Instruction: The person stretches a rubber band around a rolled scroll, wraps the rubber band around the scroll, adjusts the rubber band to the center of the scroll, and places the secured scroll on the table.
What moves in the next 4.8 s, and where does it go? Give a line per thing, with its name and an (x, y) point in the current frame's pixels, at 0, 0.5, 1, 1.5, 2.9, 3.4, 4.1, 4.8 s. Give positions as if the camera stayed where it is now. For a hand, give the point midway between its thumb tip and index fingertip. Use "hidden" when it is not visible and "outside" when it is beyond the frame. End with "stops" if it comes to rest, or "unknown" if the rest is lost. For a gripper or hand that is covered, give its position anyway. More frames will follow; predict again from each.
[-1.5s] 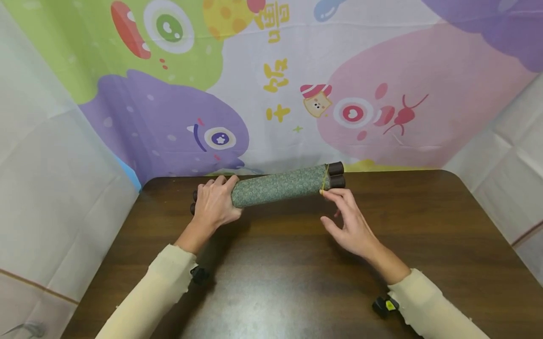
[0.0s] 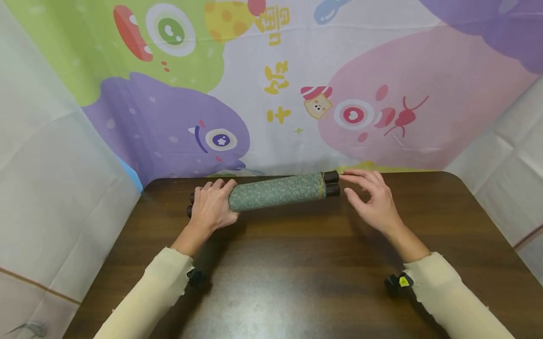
green patterned rolled scroll: (264, 194) (267, 198) (270, 202) (271, 206) (272, 212) stops
yellow rubber band: (322, 186) (327, 194) (332, 202) (332, 209) (332, 218) (334, 219) (335, 214) (337, 211)
left hand: (236, 196) (239, 198) (242, 199) (242, 201) (244, 205) stops
right hand: (337, 183) (339, 180) (330, 193) (329, 200) (332, 208) (332, 214) (336, 203) (338, 197)

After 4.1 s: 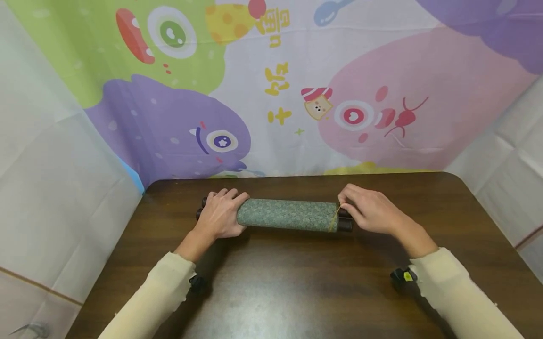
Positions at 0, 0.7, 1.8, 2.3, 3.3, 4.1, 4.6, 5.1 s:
right hand: (337, 204) (339, 198) (327, 201) (333, 201) (330, 212) (332, 214) (332, 208) (335, 197)

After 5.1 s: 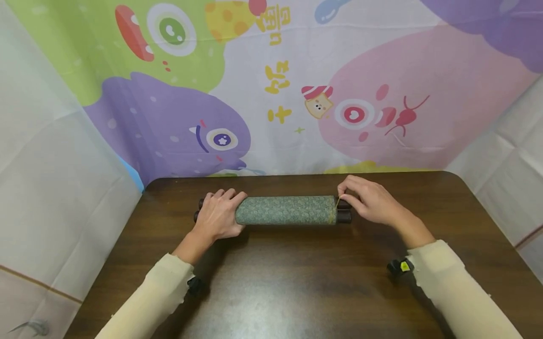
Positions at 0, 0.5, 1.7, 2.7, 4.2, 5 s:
green patterned rolled scroll: (273, 210) (272, 212) (277, 211) (273, 203) (292, 201) (293, 202)
yellow rubber band: (336, 208) (338, 208) (338, 216) (332, 201) (350, 200) (351, 200)

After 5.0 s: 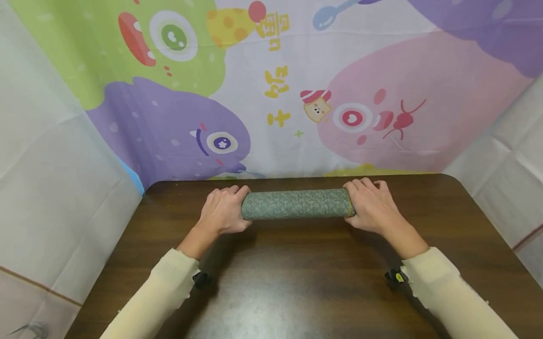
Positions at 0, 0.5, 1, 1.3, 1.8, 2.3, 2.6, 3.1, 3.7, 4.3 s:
yellow rubber band: (350, 202) (351, 205) (348, 203) (347, 203) (346, 202) (345, 201) (347, 203) (346, 204) (342, 205) (337, 206)
right hand: (339, 201) (338, 206) (337, 203) (338, 203) (330, 203) (334, 198) (336, 202) (336, 203) (325, 206) (332, 201)

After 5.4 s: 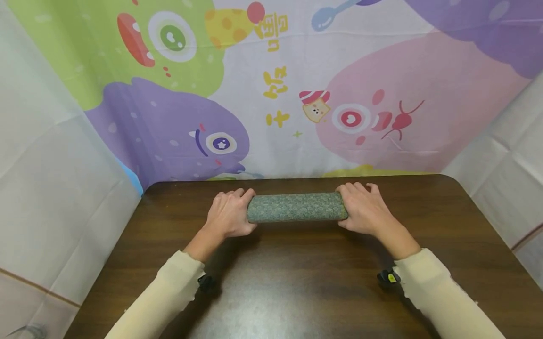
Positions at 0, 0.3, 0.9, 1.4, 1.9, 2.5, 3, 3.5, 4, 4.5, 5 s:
yellow rubber band: (342, 205) (341, 206) (337, 205) (335, 204) (339, 207) (336, 207) (334, 206) (334, 206) (334, 206) (331, 205) (328, 204)
right hand: (332, 205) (331, 205) (324, 205) (329, 202) (330, 208) (323, 209) (325, 205) (327, 207) (324, 206) (320, 209) (321, 203)

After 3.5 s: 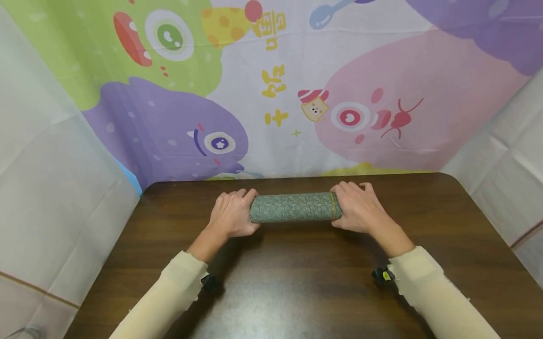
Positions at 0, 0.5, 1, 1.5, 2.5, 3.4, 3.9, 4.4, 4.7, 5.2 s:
yellow rubber band: (333, 205) (334, 205) (330, 204) (327, 204) (330, 205) (324, 203) (321, 202) (326, 201) (326, 201) hidden
right hand: (327, 206) (324, 205) (319, 208) (320, 202) (321, 206) (312, 204) (323, 201) (319, 201) (319, 201) (312, 203)

